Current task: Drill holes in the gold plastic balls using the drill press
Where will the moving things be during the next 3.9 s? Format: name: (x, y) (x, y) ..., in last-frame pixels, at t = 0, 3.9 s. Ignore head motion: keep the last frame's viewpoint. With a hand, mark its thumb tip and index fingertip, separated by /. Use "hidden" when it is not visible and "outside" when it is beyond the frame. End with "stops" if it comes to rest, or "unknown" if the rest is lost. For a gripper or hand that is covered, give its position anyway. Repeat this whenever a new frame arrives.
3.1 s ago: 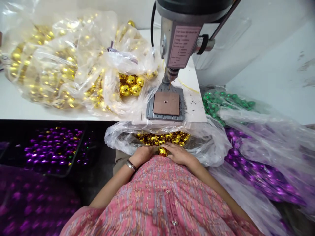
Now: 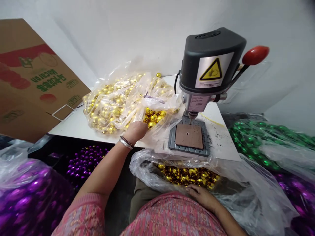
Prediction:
left hand: (142, 129)/(144, 132) (192, 135)/(186, 125)

